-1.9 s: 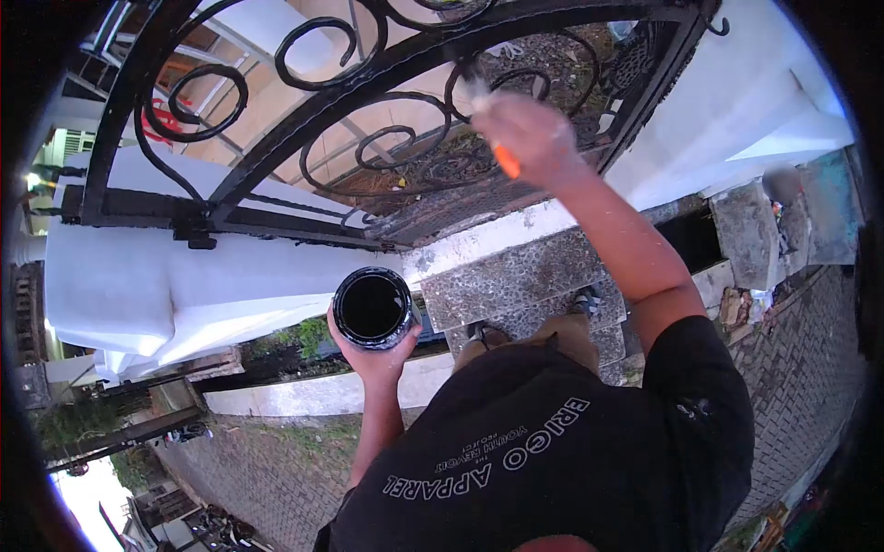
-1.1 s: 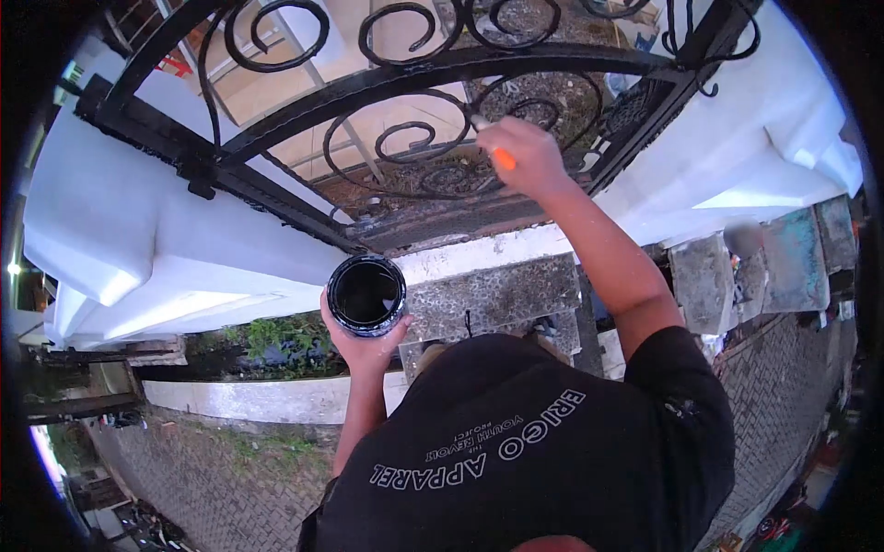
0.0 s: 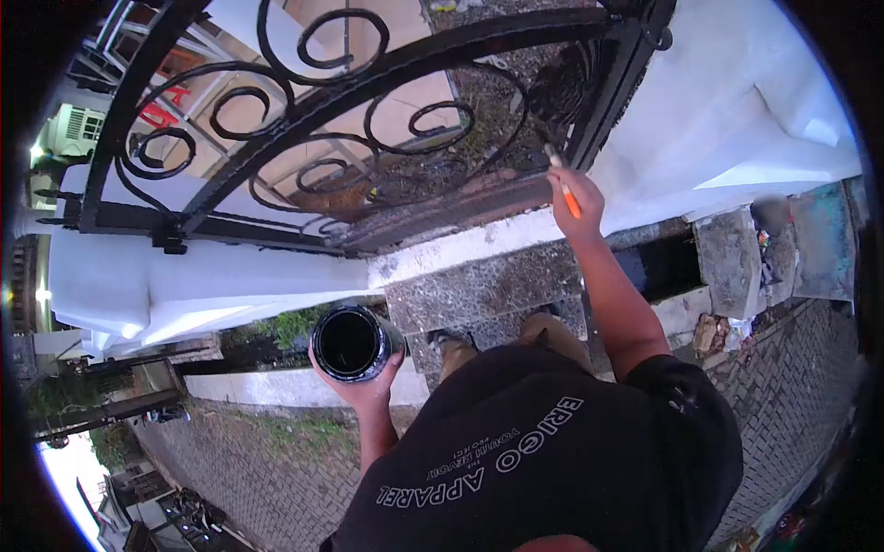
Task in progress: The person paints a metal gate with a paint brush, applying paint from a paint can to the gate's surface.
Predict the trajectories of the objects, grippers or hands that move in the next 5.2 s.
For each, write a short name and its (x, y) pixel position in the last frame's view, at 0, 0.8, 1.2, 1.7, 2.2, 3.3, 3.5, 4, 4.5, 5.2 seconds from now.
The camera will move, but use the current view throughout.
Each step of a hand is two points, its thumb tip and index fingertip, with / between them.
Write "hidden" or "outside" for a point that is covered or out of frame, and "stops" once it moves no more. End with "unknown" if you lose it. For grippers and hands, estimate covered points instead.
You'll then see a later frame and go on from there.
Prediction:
paint brush with orange-tipped handle: (561, 177) (565, 332) (447, 332) (260, 356) (266, 330) (198, 200) (247, 205) (285, 184) (251, 173) (255, 187)
open can of black paint: (352, 344) (303, 307) (273, 319) (289, 348) (294, 336) (272, 348) (267, 352) (296, 337) (304, 341) (304, 336)
left hand: (396, 354)/(312, 337) (329, 338)/(284, 283) (301, 346)/(253, 298) (324, 361)/(253, 344) (328, 355)/(260, 329) (295, 367)/(250, 339) (292, 370)/(247, 344) (322, 359)/(271, 327) (328, 361)/(283, 332) (331, 355)/(276, 329)
right hand: (554, 177)/(555, 170) (559, 331)/(568, 324) (448, 334)/(447, 326) (258, 351)/(258, 352) (263, 327)/(261, 323) (189, 196)/(196, 187) (237, 202)/(247, 191) (267, 175)/(277, 162) (257, 172)/(239, 170) (259, 186)/(243, 188)

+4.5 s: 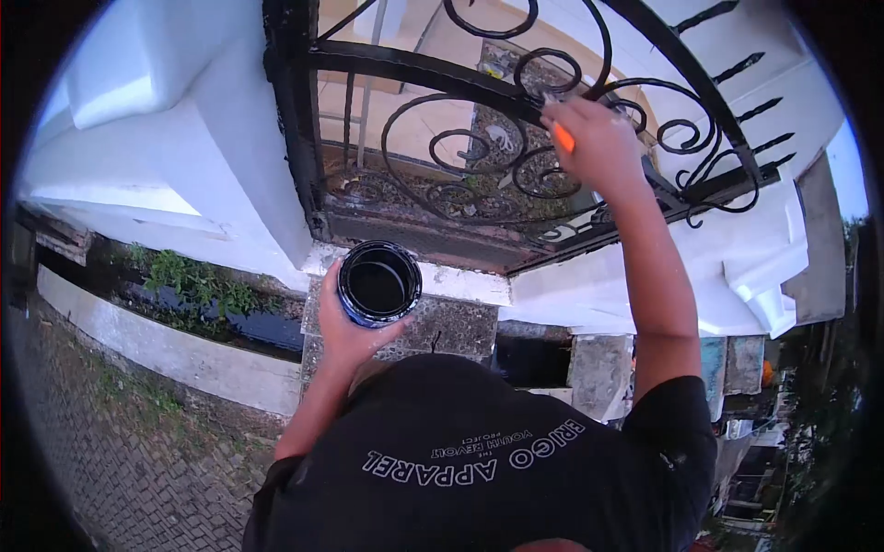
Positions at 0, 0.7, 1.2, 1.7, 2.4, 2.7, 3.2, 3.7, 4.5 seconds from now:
paint brush with orange-tipped handle: (552, 123) (590, 149) (640, 215) (588, 320) (571, 269) (581, 268) (610, 288) (579, 287) (527, 232)
open can of black paint: (378, 284) (374, 279) (424, 279) (492, 259) (494, 277) (487, 278) (528, 280) (488, 302) (339, 284)
left hand: (407, 320)/(342, 261) (394, 315)/(337, 253) (443, 319)/(389, 248) (496, 302)/(463, 219) (490, 307)/(476, 243) (486, 312)/(470, 244) (529, 316)/(511, 250) (510, 343)/(460, 273) (360, 328)/(311, 244)
right hand: (554, 127)/(548, 110) (578, 146)/(579, 138) (660, 219)/(651, 209) (597, 346)/(594, 333) (542, 268)/(549, 267) (585, 253)/(581, 257) (635, 279)/(625, 279) (594, 295)/(585, 284) (535, 233)/(530, 228)

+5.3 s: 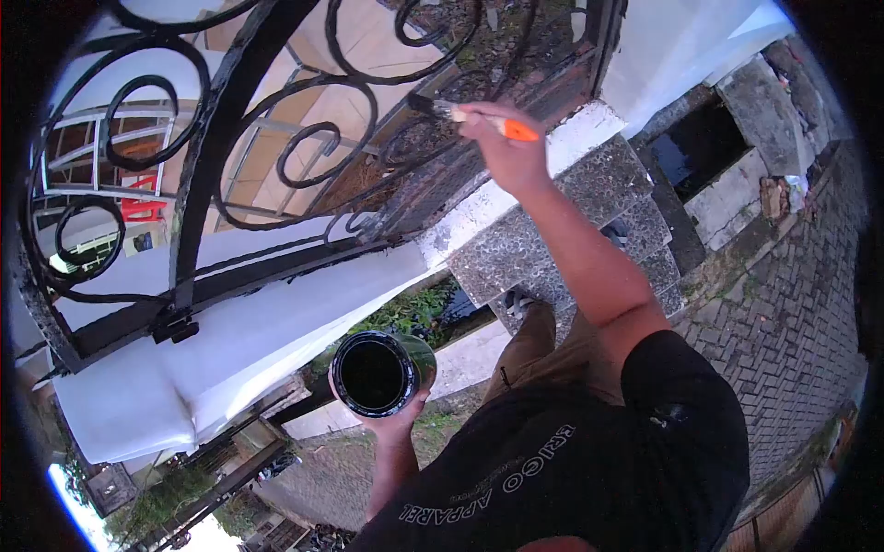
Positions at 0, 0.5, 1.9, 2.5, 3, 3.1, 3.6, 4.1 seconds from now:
paint brush with orange-tipped handle: (472, 117) (447, 107) (399, 159) (388, 177) (425, 144) (398, 168) (365, 210) (409, 155)
open can of black paint: (378, 374) (368, 383) (351, 391) (346, 392) (344, 393) (344, 393) (347, 386) (344, 385)
left hand: (426, 395)/(334, 362) (413, 401)/(327, 372) (388, 411)/(317, 380) (383, 414)/(314, 382) (379, 413)/(311, 384) (380, 413)/(312, 383) stops
right hand: (469, 119)/(462, 109) (451, 100)/(444, 95) (402, 158)/(389, 150) (379, 182)/(373, 174) (413, 157)/(403, 148) (397, 175)/(387, 168) (366, 215)/(358, 204) (412, 159)/(405, 150)

